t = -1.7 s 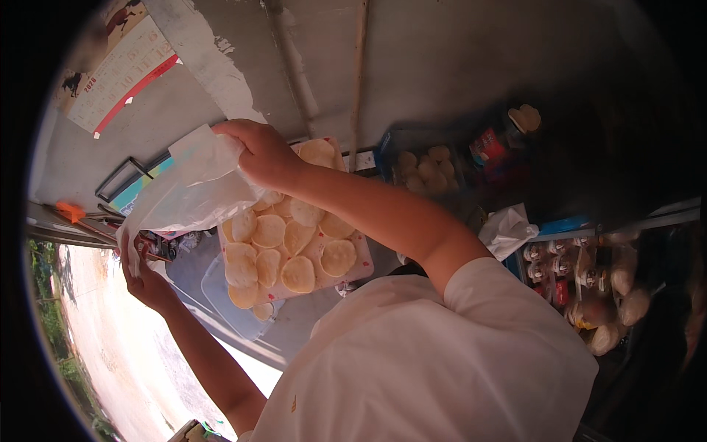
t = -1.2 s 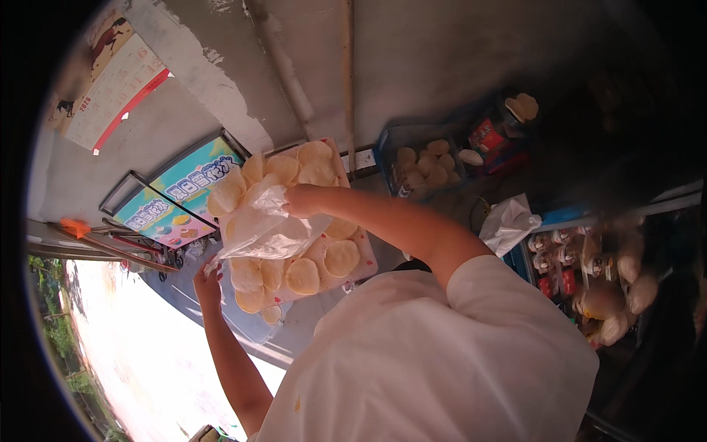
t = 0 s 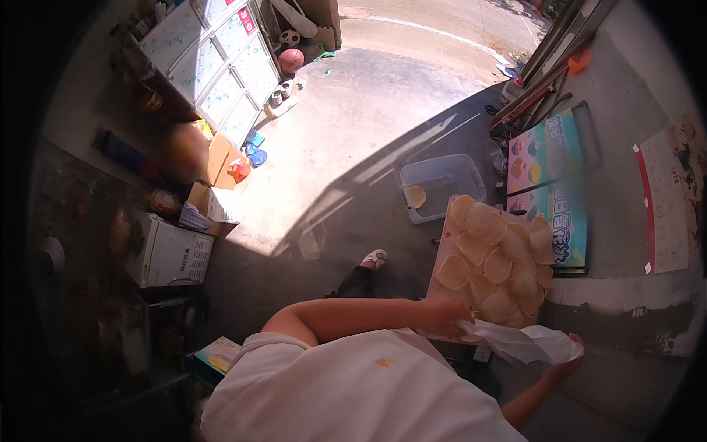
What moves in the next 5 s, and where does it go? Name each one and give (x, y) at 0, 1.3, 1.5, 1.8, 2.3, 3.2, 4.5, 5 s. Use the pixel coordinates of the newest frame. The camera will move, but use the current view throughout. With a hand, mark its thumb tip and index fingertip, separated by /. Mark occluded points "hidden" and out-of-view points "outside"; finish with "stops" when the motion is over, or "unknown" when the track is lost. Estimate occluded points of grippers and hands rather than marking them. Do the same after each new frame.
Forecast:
translucent white plastic bag: (521, 343) (399, 14) (386, 5) outside outside outside (390, 15) (388, 88)
left hand: (462, 335)/(471, 325) (361, 19)/(365, 18) (353, 12)/(355, 12) outside outside outside (370, 15)/(369, 25) (363, 86)/(353, 93)
right hand: (571, 346)/(572, 338) (417, 4)/(419, 10) outside outside outside outside (351, 12)/(355, 8) (354, 75)/(351, 90)

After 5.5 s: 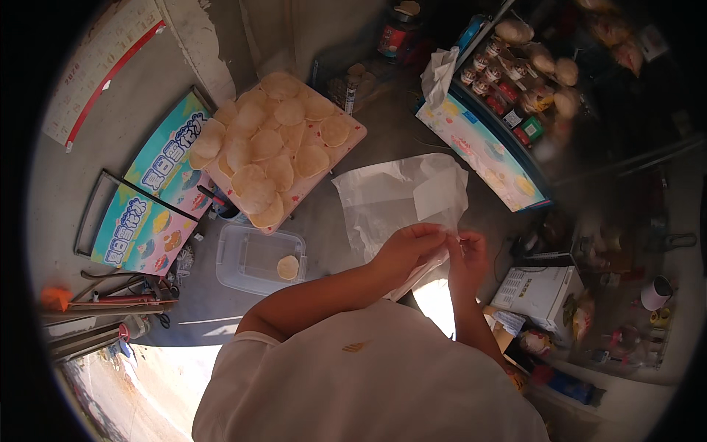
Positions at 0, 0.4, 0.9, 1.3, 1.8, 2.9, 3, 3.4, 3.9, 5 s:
translucent white plastic bag: (400, 204) (414, 121) (442, 101) (448, 98) (455, 90) (456, 145) (449, 150) (549, 23) (451, 158) (461, 134)
left hand: (435, 233)/(443, 231) (394, 132)/(399, 131) (431, 85)/(426, 81) (394, 73)/(392, 71) (439, 51)/(436, 49) (390, 151)/(383, 136) (402, 144)/(390, 141) (513, 9)/outside (417, 143)/(406, 134) (427, 104)/(426, 109)
right hand: (449, 239)/(458, 232) (460, 131)/(456, 133) (458, 106)/(458, 102) (502, 122)/(499, 122) (484, 117)/(498, 102) (521, 145)/(516, 140) (512, 147)/(508, 143) (623, 104)/(638, 106) (493, 168)/(487, 172) (515, 140)/(514, 136)

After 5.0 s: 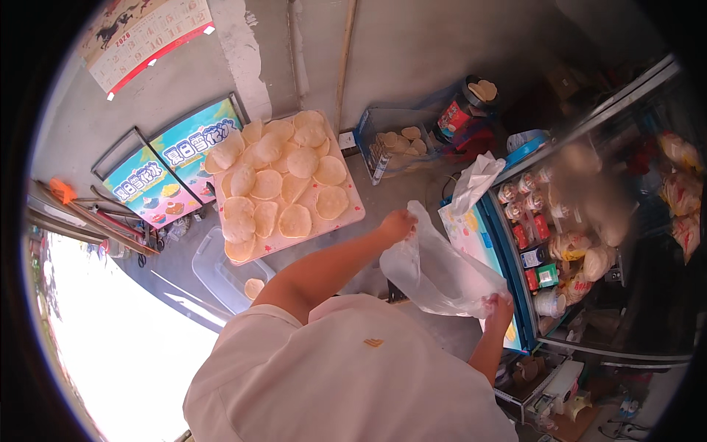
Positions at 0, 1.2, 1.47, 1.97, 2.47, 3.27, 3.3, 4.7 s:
translucent white plastic bag: (440, 271) (536, 194) (440, 276) (552, 197) (392, 284) (457, 231) (450, 237) (429, 244)
left hand: (418, 225)/(416, 229) (416, 209)/(414, 204) (387, 253)/(382, 245) (431, 212)/(436, 198) (336, 246)/(337, 245) (369, 213)/(374, 207) (359, 214)/(364, 211) (341, 231)/(347, 227)
right hand: (499, 299)/(503, 292) (520, 277)/(524, 268) (484, 308)/(480, 306) (530, 272)/(535, 264) (460, 291)/(451, 291) (478, 283)/(474, 277) (471, 284)/(464, 282) (476, 288)/(469, 293)

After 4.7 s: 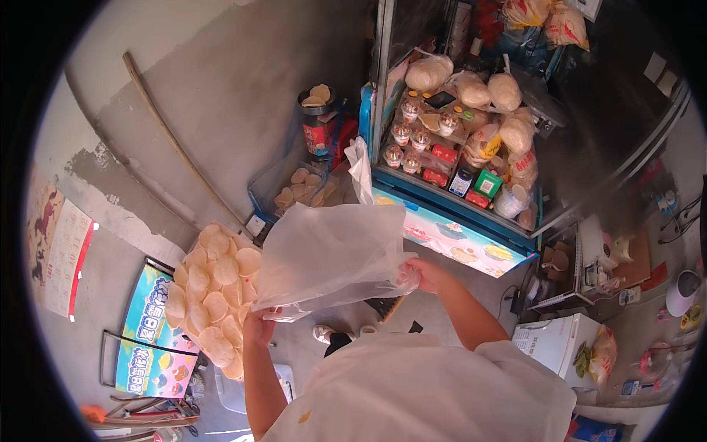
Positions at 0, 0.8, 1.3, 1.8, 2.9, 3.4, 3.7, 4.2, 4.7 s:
translucent white plastic bag: (331, 260) (326, 299) (347, 288) (329, 313) (342, 298) (334, 290) (294, 134) (362, 321) (349, 325)
left hand: (264, 303)/(265, 297) (244, 303)/(250, 299) (257, 312)/(261, 299) (252, 317)/(245, 294) (263, 311)/(279, 296) (264, 283)/(268, 279) (219, 283)/(198, 264) (320, 355)/(313, 359) (311, 357)/(304, 362)
right hand: (407, 257)/(404, 266) (412, 258)/(399, 264) (432, 231)/(413, 227) (396, 295)/(380, 282) (416, 244)/(402, 246) (398, 225)/(386, 228) (403, 225)/(395, 206) (405, 319)/(406, 320) (407, 315)/(410, 314)

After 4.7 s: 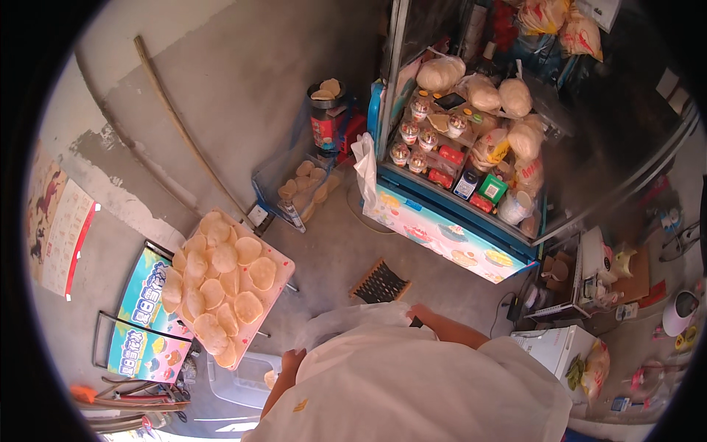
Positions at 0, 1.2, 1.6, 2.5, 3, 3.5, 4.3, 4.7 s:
translucent white plastic bag: (348, 320) (356, 322) (339, 329) (299, 135) (358, 289) (328, 173) (354, 173) (353, 271)
left hand: (306, 349)/(299, 354) (307, 356)/(300, 358) (317, 351)/(314, 351) (247, 266)/(235, 257) (310, 298)/(309, 294) (274, 265)/(268, 254) (248, 256)/(234, 250) (302, 306)/(299, 298)
right hand: (406, 316)/(410, 315) (411, 322)/(413, 320) (426, 314)/(426, 311) (458, 161)/(457, 151) (456, 161)/(456, 151) (441, 185)/(439, 175) (445, 168)/(444, 157) (425, 195)/(422, 184)

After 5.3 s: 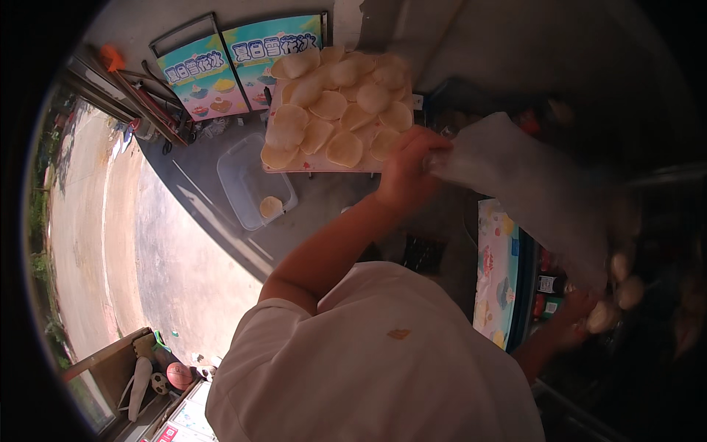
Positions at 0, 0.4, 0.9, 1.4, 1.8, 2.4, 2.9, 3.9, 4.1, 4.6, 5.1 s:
translucent white plastic bag: (530, 193) (456, 206) (420, 51) (346, 85) (303, 113) (294, 219) (321, 199) (336, 213) (339, 212) (353, 180) (357, 157)
round pale yellow cracker: (384, 145) (384, 145) (384, 145) (384, 145) (384, 145) (384, 145) (384, 145) (396, 124) (399, 132) (405, 130) (346, 192)
round pale yellow cracker: (395, 115) (395, 115) (395, 115) (395, 115) (395, 115) (395, 115) (395, 115) (395, 115) (397, 126) (397, 127) (349, 172)
left hand: (438, 156)/(444, 147) (376, 196)/(377, 188) (272, 13)/outside (234, 101)/(238, 92) (212, 140)/(214, 133) (214, 256)/(226, 256) (265, 223)/(278, 213) (283, 243)/(296, 235) (289, 241)/(299, 235) (316, 202)/(317, 200) (350, 171)/(351, 174)
right hand: (573, 287)/(580, 279) (503, 276)/(506, 267) (530, 99)/(532, 77) (413, 125)/(416, 124) (389, 83)/(384, 85) (365, 144)/(361, 154) (400, 162)/(400, 158) (404, 139)/(405, 140) (409, 144)/(410, 146) (417, 138)/(411, 146) (349, 183)/(344, 181)

